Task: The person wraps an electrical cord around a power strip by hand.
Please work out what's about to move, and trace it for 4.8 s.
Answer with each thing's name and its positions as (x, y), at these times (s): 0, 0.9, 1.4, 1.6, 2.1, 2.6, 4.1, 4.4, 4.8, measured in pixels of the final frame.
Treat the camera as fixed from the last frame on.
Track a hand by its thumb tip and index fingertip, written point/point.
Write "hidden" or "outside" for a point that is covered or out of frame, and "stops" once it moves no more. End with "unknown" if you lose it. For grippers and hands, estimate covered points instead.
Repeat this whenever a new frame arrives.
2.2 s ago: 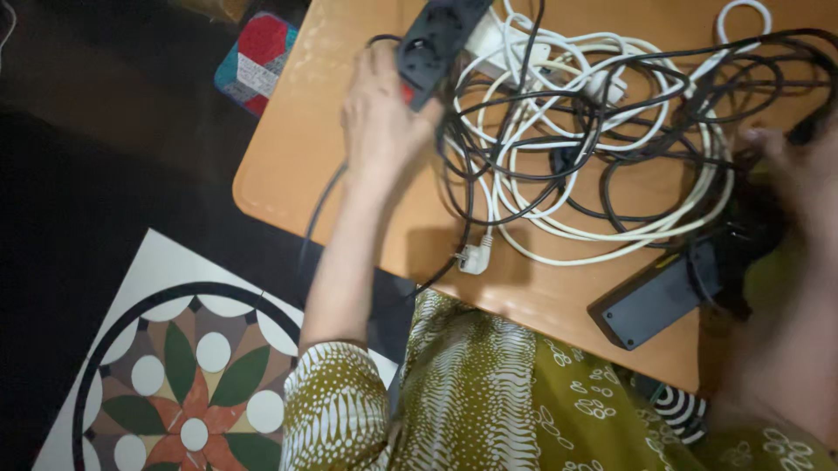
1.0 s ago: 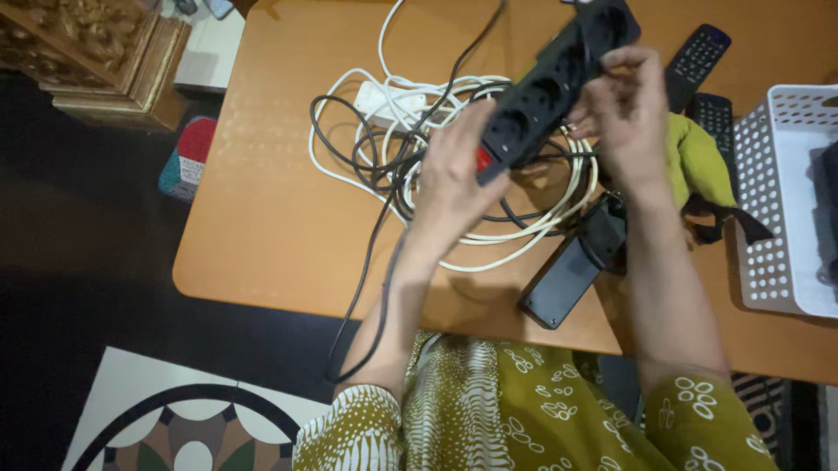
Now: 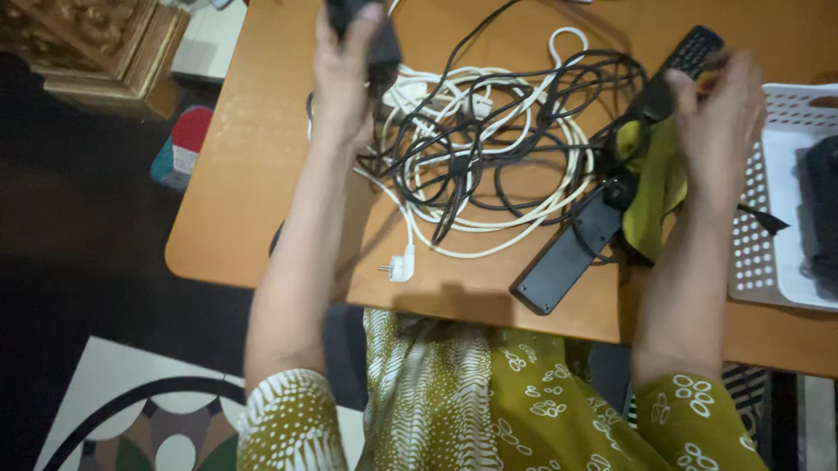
black power strip with red switch and cord: (364, 29) outside outside outside outside (598, 106) (728, 37) (635, 17) (717, 69)
left hand: (367, 17)/(354, 4) (516, 138)/(508, 100) (560, 95)/(521, 23) (565, 36)/outside (523, 32)/outside (558, 63)/outside (638, 128)/(635, 27) (594, 76)/(581, 5) (639, 122)/(649, 49)
right hand: (684, 82)/(712, 74) outside/(740, 0) outside (744, 1)/outside (622, 58)/(568, 86) (586, 89)/(634, 22) (790, 0)/outside (738, 17)/outside outside

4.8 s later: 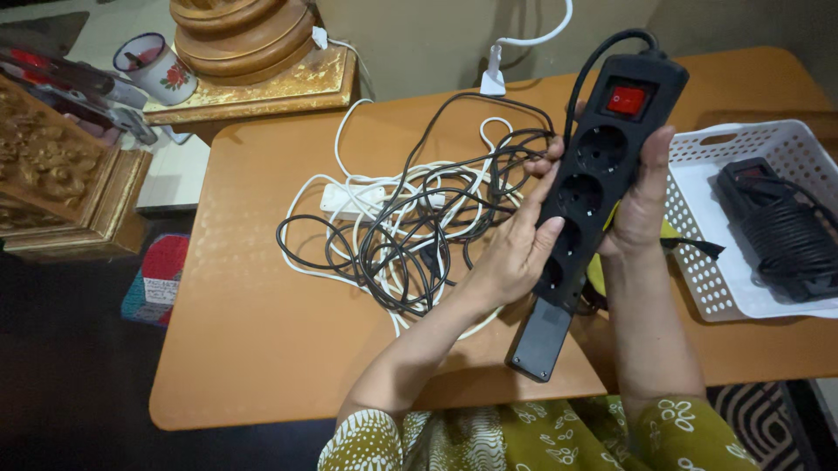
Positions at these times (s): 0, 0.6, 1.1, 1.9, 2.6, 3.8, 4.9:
black power strip with red switch and cord: (600, 177) (655, 177) (607, 147) (583, 141) (470, 180) (463, 183) (493, 210)
left hand: (557, 220)/(548, 165) (578, 248)/(557, 217) (546, 211)/(519, 199) (549, 241)/(511, 189) (468, 174)/(483, 158) (471, 179)/(433, 151) (511, 208)/(464, 156)
right hand: (678, 139)/(576, 120) (827, 132)/(683, 100) (721, 117)/(610, 105) (615, 129)/(536, 141) (557, 164)/(490, 155) (566, 161)/(573, 159) (545, 196)/(542, 182)

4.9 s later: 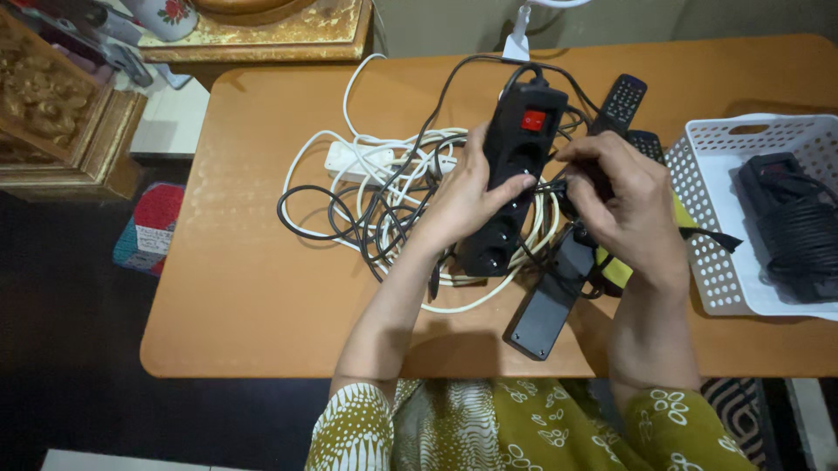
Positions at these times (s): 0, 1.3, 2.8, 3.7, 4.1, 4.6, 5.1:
black power strip with red switch and cord: (511, 181) (505, 198) (560, 227) (484, 166) (501, 173) (504, 182) (503, 174)
left hand: (531, 180)/(485, 120) (527, 180)/(498, 126) (542, 251)/(547, 154) (463, 139)/(453, 120) (488, 143)/(479, 134) (518, 159)/(483, 141) (516, 166)/(483, 133)
right hand: (572, 169)/(572, 153) (531, 209)/(538, 193) (620, 121)/(635, 119) (523, 233)/(516, 154) (523, 230)/(519, 163) (545, 167)/(538, 155) (550, 167)/(538, 156)

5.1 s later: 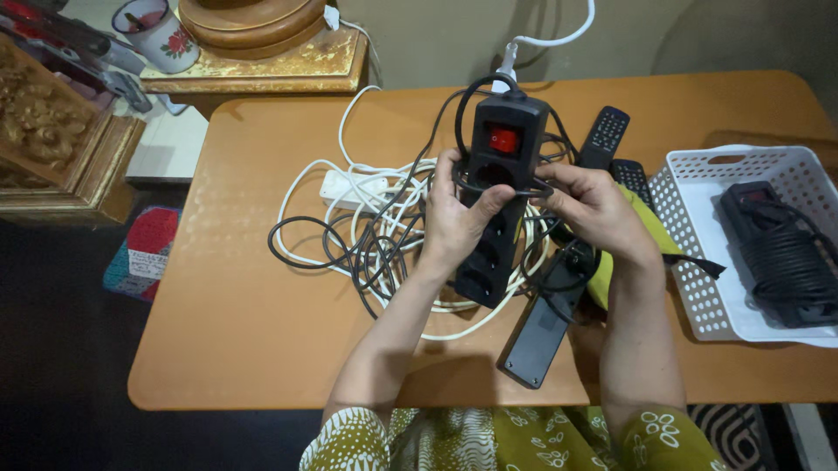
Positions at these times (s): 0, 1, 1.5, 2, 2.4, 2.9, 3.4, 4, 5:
black power strip with red switch and cord: (498, 199) (493, 191) (489, 192) (502, 172) (528, 166) (547, 164) (545, 168) (525, 175) (511, 172)
left hand: (510, 192)/(478, 160) (517, 205)/(474, 144) (518, 199)/(465, 146) (478, 164)/(456, 129) (488, 172)/(477, 142) (469, 163)/(470, 152) (483, 191)/(492, 169) (481, 192)/(494, 167) (498, 184)/(487, 160)
right hand: (542, 193)/(530, 182) (529, 182)/(524, 170) (536, 223)/(525, 177) (520, 157)/(518, 141) (559, 146)/(530, 133) (570, 158)/(522, 166) (546, 188)/(551, 140) (513, 205)/(536, 145) (494, 190)/(544, 139)

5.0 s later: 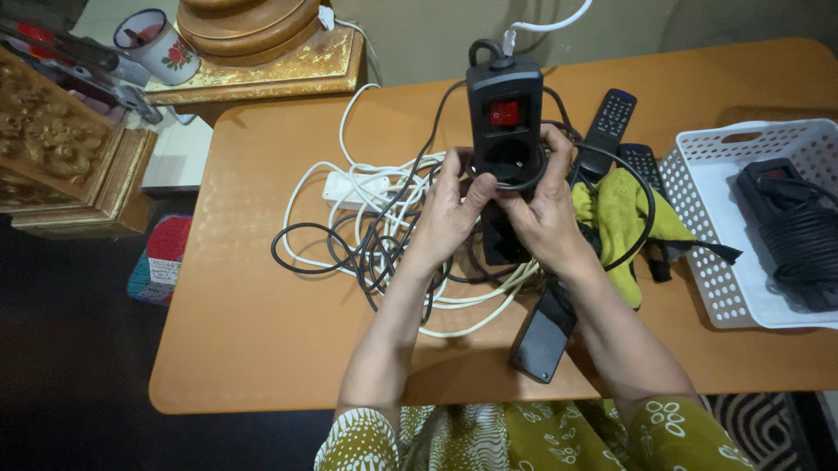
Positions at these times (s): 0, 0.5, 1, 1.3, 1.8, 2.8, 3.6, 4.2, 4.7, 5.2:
black power strip with red switch and cord: (507, 164) (497, 163) (490, 164) (489, 169) (490, 176) (485, 181) (449, 163) (491, 182) (511, 222) (513, 256)
left hand: (493, 177)/(483, 153) (513, 182)/(489, 151) (501, 177)/(484, 146) (492, 171)/(481, 148) (494, 176)/(485, 158) (484, 168)/(492, 165) (467, 149)/(431, 135) (522, 190)/(470, 162) (521, 206)/(512, 181) (514, 219)/(528, 188)
right hand: (491, 183)/(540, 128) (500, 180)/(528, 130) (482, 192)/(525, 123) (494, 181)/(523, 108) (498, 175)/(518, 118) (503, 199)/(520, 135) (581, 186)/(582, 168) (537, 216)/(541, 199) (536, 211)/(542, 195) (531, 213)/(535, 190)

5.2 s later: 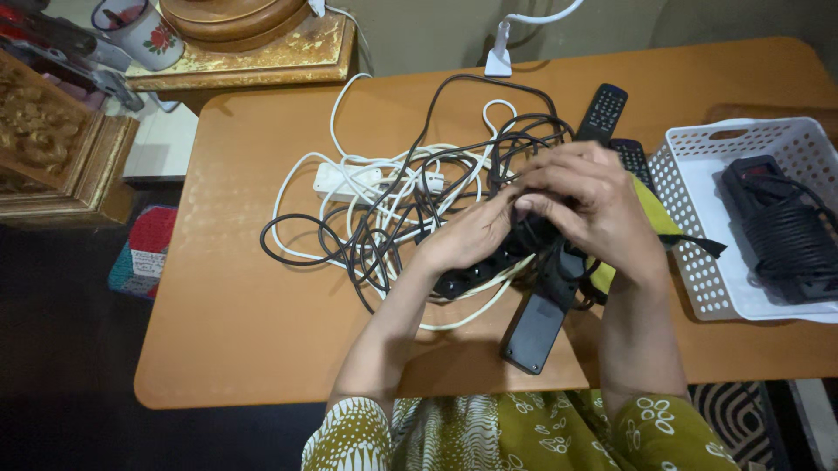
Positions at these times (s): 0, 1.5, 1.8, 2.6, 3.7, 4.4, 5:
black power strip with red switch and cord: (504, 249) (537, 237) (519, 230) (502, 182) (486, 183) (466, 170) (487, 177)
left hand: (505, 212)/(519, 182) (561, 249)/(541, 202) (546, 239)/(519, 187) (456, 155)/(490, 150) (435, 139)/(511, 154) (456, 152)/(484, 147) (481, 162)/(503, 165)
right hand: (524, 205)/(528, 182) (574, 187)/(568, 172) (568, 170)/(561, 157) (544, 162)/(543, 157) (525, 164)/(523, 124) (516, 147)/(518, 126) (527, 166)/(519, 155)

